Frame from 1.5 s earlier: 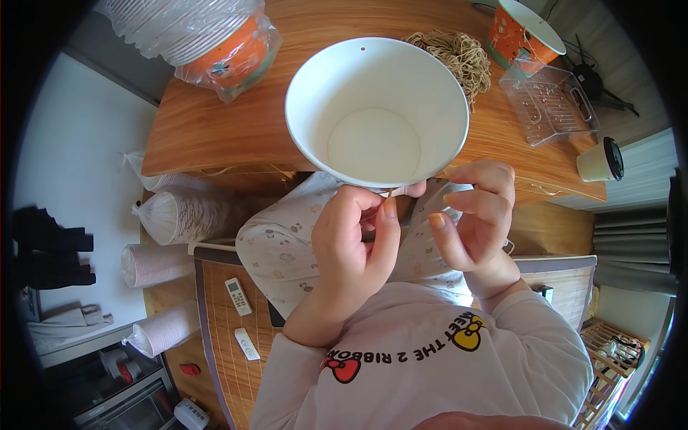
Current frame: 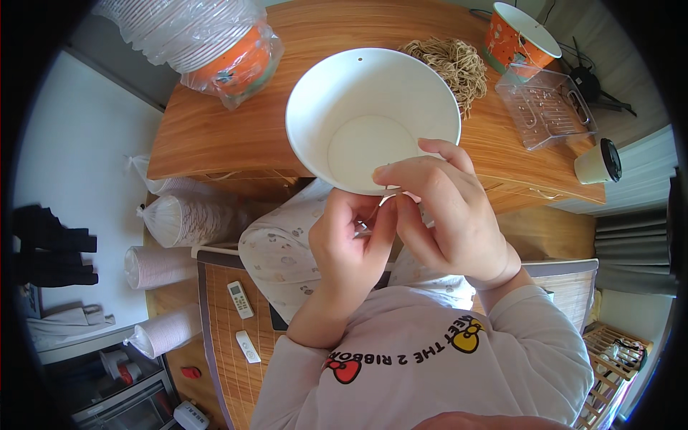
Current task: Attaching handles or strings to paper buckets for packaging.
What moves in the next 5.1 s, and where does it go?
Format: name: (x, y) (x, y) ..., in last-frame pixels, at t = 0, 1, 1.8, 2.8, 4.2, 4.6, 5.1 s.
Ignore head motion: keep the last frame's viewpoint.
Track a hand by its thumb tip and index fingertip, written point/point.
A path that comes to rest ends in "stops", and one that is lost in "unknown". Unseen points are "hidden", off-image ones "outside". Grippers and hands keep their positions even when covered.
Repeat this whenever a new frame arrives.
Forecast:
left hand: (387, 199)/(376, 197) (389, 214)/(389, 203) (391, 221)/(390, 210) (382, 221)/(376, 215) (374, 210)/(364, 206) (372, 215)/(363, 210) (369, 212)/(365, 199)
right hand: (404, 205)/(389, 179) (395, 235)/(409, 215) (403, 233)/(431, 224) (398, 227)/(411, 218) (382, 221)/(390, 211) (381, 217)/(387, 207) (384, 208)/(398, 204)

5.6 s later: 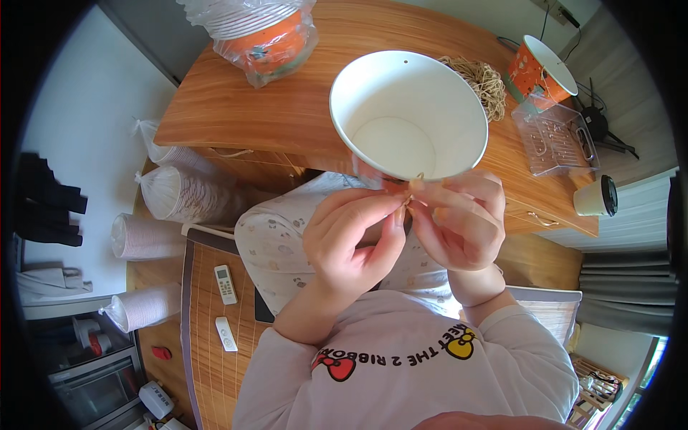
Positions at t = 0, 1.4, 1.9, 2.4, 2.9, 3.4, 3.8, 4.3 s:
right hand: (408, 206)/(431, 215) (406, 210)/(427, 209) (417, 203)/(444, 206) (419, 205)/(446, 194) (413, 202)/(436, 192) (409, 199)/(429, 190) stops

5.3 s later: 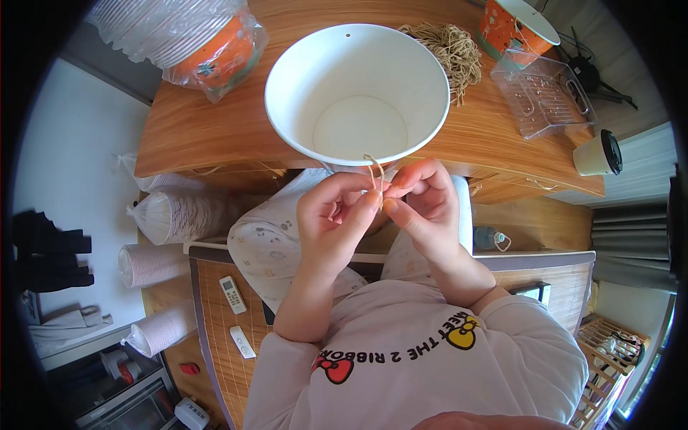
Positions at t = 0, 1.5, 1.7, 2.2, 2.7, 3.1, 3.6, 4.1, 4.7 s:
orange paper bucket with white interior: (357, 97) (357, 97) (357, 97) (357, 97) (357, 97) (357, 97) (351, 93) (351, 138) (337, 139)
tan twine string: (377, 183) (374, 192) (376, 195) (379, 190) (387, 199) (383, 219) (394, 209) (368, 151) (341, 142)
left hand: (373, 193)/(375, 181) (367, 194)/(371, 195) (368, 200)/(376, 200) (382, 216)/(383, 207) (384, 204)/(386, 195) (362, 175)/(382, 181) (340, 172)/(355, 179) (290, 220)/(298, 224) (227, 247)/(258, 182)
right hand: (388, 204)/(404, 181) (395, 214)/(417, 194) (389, 221)/(398, 195) (385, 227)/(384, 223) (391, 241)/(392, 239) (394, 267)/(398, 266) (460, 281)/(463, 264) (440, 78)/(433, 68) (433, 108)/(423, 100)

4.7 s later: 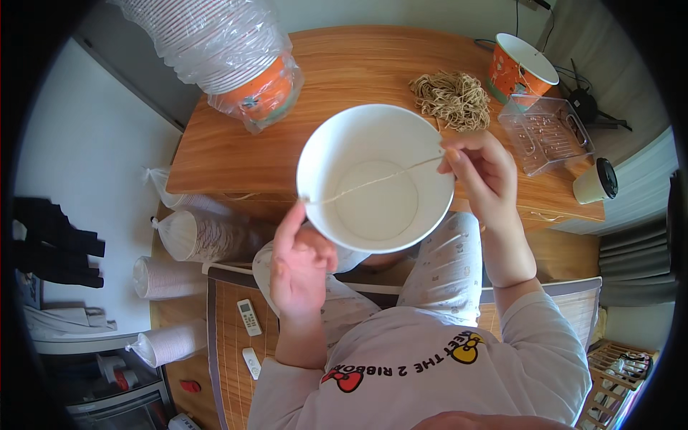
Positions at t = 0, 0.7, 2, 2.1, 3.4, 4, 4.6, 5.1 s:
orange paper bucket with white interior: (375, 178) (391, 161) (380, 150) stops
tan twine string: (376, 181) (373, 180) (429, 177) (430, 175) (446, 162) (447, 161) (449, 159) (445, 153)
left hand: (274, 262)/(304, 209) (396, 262)/(412, 239) (315, 237)/(339, 265) (316, 238)/(342, 265) (412, 254)/(413, 253) (411, 258)/(412, 257) (376, 219)/(377, 234) (378, 213)/(385, 220)
right hand: (452, 154)/(443, 147) (390, 271)/(365, 239) (434, 228)/(416, 214) (434, 227)/(418, 211) (424, 250)/(439, 221) (413, 258)/(428, 237) (420, 249)/(431, 226) (420, 227)/(419, 208)

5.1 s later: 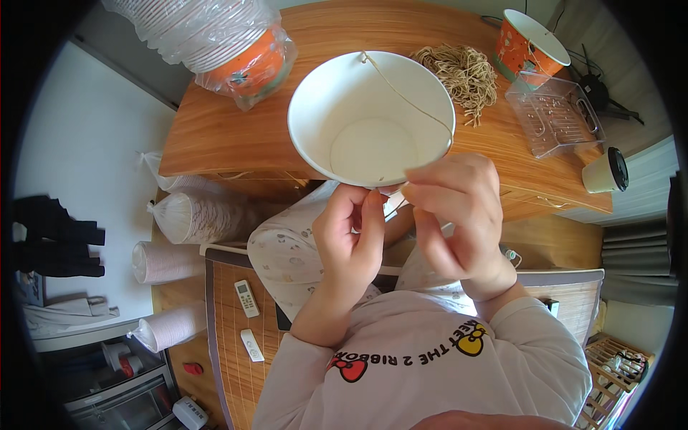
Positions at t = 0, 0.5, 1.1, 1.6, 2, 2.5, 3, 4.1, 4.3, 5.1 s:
tan twine string: (445, 128) (421, 112) (445, 128) (446, 131) (430, 147) (441, 139) (441, 139) (428, 124) stops
left hand: (370, 192)/(378, 199) (374, 189)/(372, 191) (348, 194)/(369, 189) (377, 211)/(371, 195) (374, 209)/(367, 200) (375, 212)/(361, 200) (379, 221)/(370, 196) (359, 208)/(351, 204) (355, 205)/(346, 200) (366, 213)/(358, 199)
right hand: (415, 208)/(412, 187) (398, 203)/(357, 165) (392, 255)/(367, 246) (395, 216)/(401, 203) (399, 233)/(403, 225) (396, 217)/(407, 204) (390, 221)/(405, 205) (364, 221)/(373, 201) (364, 217)/(368, 196) (372, 202)/(382, 196)

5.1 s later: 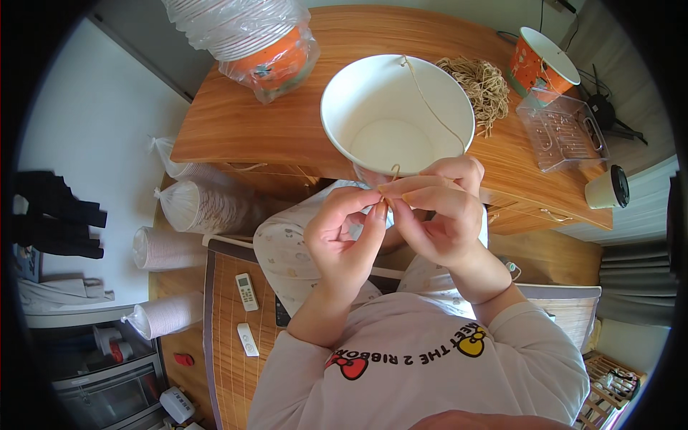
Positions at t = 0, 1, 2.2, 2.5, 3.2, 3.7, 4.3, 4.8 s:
tan twine string: (446, 127) (448, 127) (456, 136) stops
left hand: (383, 210)/(376, 195) (381, 203)/(377, 195) (388, 204)/(388, 199) (390, 205)/(388, 200) (387, 206)/(382, 197) (394, 209)/(397, 199) stops
right hand: (390, 199)/(403, 192) (396, 193)/(437, 208) (406, 204)/(449, 202) (406, 207)/(447, 197) (413, 205)/(457, 198) (405, 208)/(438, 195) (408, 204)/(432, 195) (409, 204)/(428, 193)

